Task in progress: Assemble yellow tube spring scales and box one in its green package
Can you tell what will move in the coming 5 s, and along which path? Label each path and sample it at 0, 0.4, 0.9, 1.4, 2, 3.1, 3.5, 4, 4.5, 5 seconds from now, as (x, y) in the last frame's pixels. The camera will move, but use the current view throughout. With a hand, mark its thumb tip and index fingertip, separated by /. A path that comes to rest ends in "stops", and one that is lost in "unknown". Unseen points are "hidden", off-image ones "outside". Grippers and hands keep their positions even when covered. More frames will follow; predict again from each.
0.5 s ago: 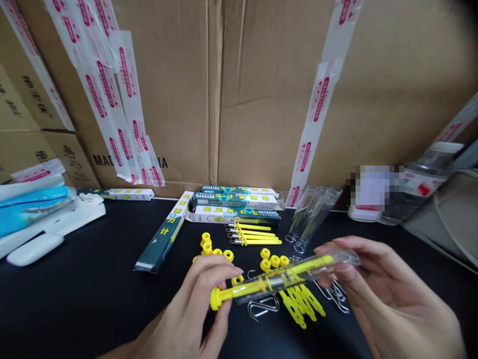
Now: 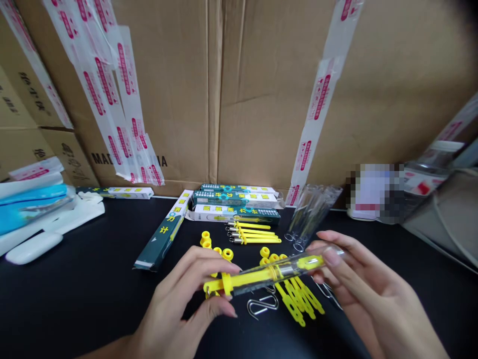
clear plastic scale tube: (284, 270) (280, 272) (286, 267) (283, 278) (282, 282) (280, 294) (279, 291) (284, 283) (280, 273) (281, 281)
yellow scale rod with spring: (275, 272) (271, 274) (277, 270) (286, 276) (292, 275) (290, 281) (290, 280) (294, 276) (287, 271) (288, 279)
left hand: (233, 291)/(241, 275) (237, 303)/(236, 278) (216, 288)/(247, 266) (237, 304)/(247, 270) (255, 337)/(248, 301) (224, 307)/(261, 300) (220, 296)/(244, 318) (245, 333)/(244, 297) (228, 283)/(248, 268) (228, 293)/(247, 273)
right hand: (325, 252)/(319, 238) (315, 259)/(307, 244) (320, 246)/(310, 233) (318, 264)/(315, 241) (319, 255)/(322, 229) (311, 252)/(301, 236) (307, 253)/(299, 248) (317, 251)/(309, 244) (314, 259)/(305, 251) (313, 272)/(306, 262)

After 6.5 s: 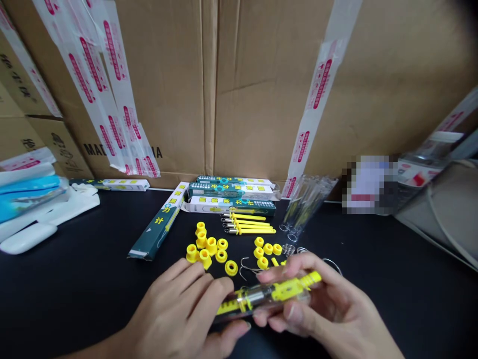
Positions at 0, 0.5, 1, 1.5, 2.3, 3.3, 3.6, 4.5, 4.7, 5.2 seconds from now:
clear plastic scale tube: (243, 302) (224, 301) (218, 299) (220, 296) (233, 298) (283, 300) (282, 291) (239, 307) (233, 312) (202, 304)
yellow scale rod with spring: (245, 300) (222, 302) (218, 299) (220, 296) (228, 299) (285, 298) (288, 280) (246, 305) (240, 311) (206, 303)
left hand: (246, 312)/(232, 297) (235, 307)/(234, 307) (226, 310)/(242, 281) (200, 248)/(224, 269) (197, 270)/(199, 303) outside/(260, 316) (244, 347)/(269, 300) (216, 296)/(224, 301) (222, 297)/(232, 296) (205, 312)/(210, 295)
right hand: (281, 288)/(286, 274) (273, 296)/(269, 259) unknown

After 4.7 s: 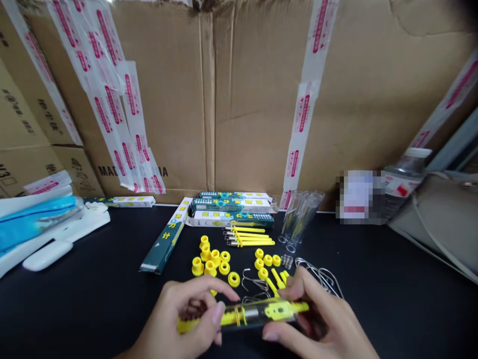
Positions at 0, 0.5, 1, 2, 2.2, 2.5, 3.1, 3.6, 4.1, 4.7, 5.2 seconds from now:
clear plastic scale tube: (238, 316) (209, 311) (201, 298) (206, 302) (207, 302) (206, 300) (208, 310) stops
yellow scale rod with spring: (243, 315) (213, 310) (205, 296) (209, 301) (209, 300) (208, 299) (210, 309) stops
yellow flanged end cap: (215, 256) (215, 256) (215, 256) (270, 289) (270, 288) (268, 292) (263, 301) (261, 301) (263, 303) (259, 299) (259, 301)
left hand: (228, 302)/(236, 303) (212, 317)/(216, 303) (205, 301)/(210, 286) (208, 313)/(214, 296) (208, 310)/(213, 294) (210, 308)/(214, 296) (210, 321)/(214, 306) (209, 318)/(212, 308) (204, 318)/(207, 314) (205, 315)/(207, 313) (206, 317)/(207, 318)
right hand: (259, 321)/(288, 310) (263, 329)/(249, 272) (215, 260)/(212, 247) (259, 297)/(255, 280) (258, 300)/(254, 281) (259, 296)/(264, 289) (254, 305)/(252, 296) (251, 306)/(258, 297) (254, 310)/(263, 305) (254, 304)/(258, 296) (254, 303)/(260, 300)

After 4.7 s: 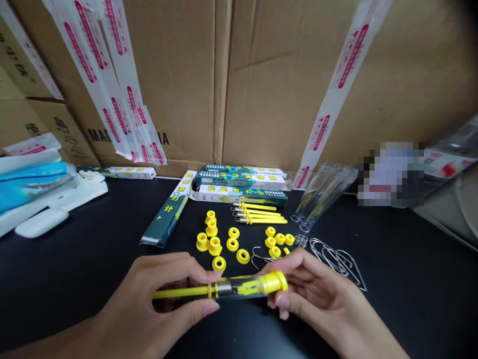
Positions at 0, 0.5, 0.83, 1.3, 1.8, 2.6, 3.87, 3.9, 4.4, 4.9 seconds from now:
yellow flanged end cap: (274, 282) (275, 285) (273, 283) (273, 279) (272, 278) (272, 280) (270, 295) (270, 294) (266, 295) (264, 297)
left hand: (211, 295)/(214, 294) (212, 297)/(214, 298) (216, 297)/(215, 301) (221, 293)/(226, 287) (220, 292)/(225, 285) (219, 292)/(225, 285) (228, 302)/(231, 293) (228, 302)/(231, 293) (225, 299)/(228, 294) (224, 304)/(217, 302)
right hand: (270, 289)/(272, 278) (270, 288)/(274, 283) (270, 288)/(274, 285) (269, 281)/(270, 277) (268, 273)/(262, 272) (275, 269)/(265, 279) (269, 320)/(272, 267) (269, 322)/(272, 267) (267, 307)/(266, 290) (260, 311)/(275, 307)

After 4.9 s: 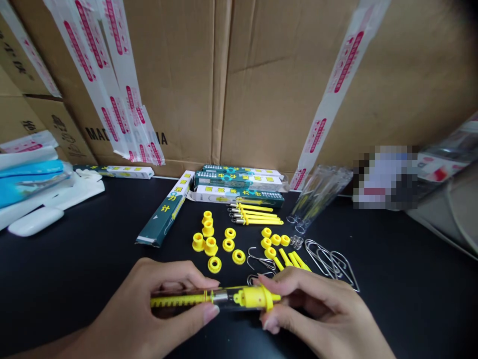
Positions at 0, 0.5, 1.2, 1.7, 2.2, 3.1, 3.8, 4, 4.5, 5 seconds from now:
clear plastic scale tube: (209, 297) (212, 287) (207, 285) (207, 287) (206, 279) (205, 281) (208, 286) stops
yellow scale rod with spring: (211, 296) (212, 286) (207, 284) (208, 286) (207, 278) (206, 280) (209, 285) stops
yellow flanged end cap: (258, 297) (260, 285) (253, 282) (254, 283) (252, 273) (251, 275) (255, 283) (254, 279) (256, 285) (255, 282)
small yellow adjusting nut: (270, 253) (270, 253) (270, 253) (269, 251) (278, 263) (270, 271) (273, 280) (272, 276) (274, 283) (272, 279)
left hand: (218, 304)/(211, 302) (221, 295)/(225, 287) (216, 291)/(211, 292) (216, 293)/(208, 297) (215, 285)/(211, 286) (215, 287)/(212, 287) (218, 292)/(214, 290) (217, 289)/(215, 288) (218, 295)/(216, 292) (216, 292)/(216, 288)
right hand: (254, 310)/(268, 307) (260, 309)/(258, 272) (273, 253)/(274, 246) (270, 249)/(270, 245) (278, 263)/(269, 255) (269, 272)/(260, 262) (272, 270)/(264, 287) (268, 289)/(262, 256) (274, 275)/(263, 280) (274, 277)/(266, 279)

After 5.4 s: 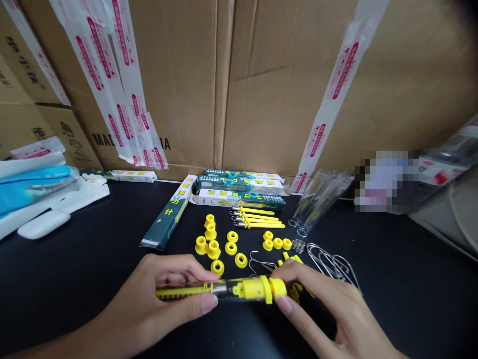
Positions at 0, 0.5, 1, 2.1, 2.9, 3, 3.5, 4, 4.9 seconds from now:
right hand: (277, 292)/(269, 290) (273, 289)/(266, 282) (274, 287)/(267, 275) (277, 286)/(271, 292) (280, 283)/(272, 290) (277, 287)/(269, 281) (282, 284)/(272, 289) stops

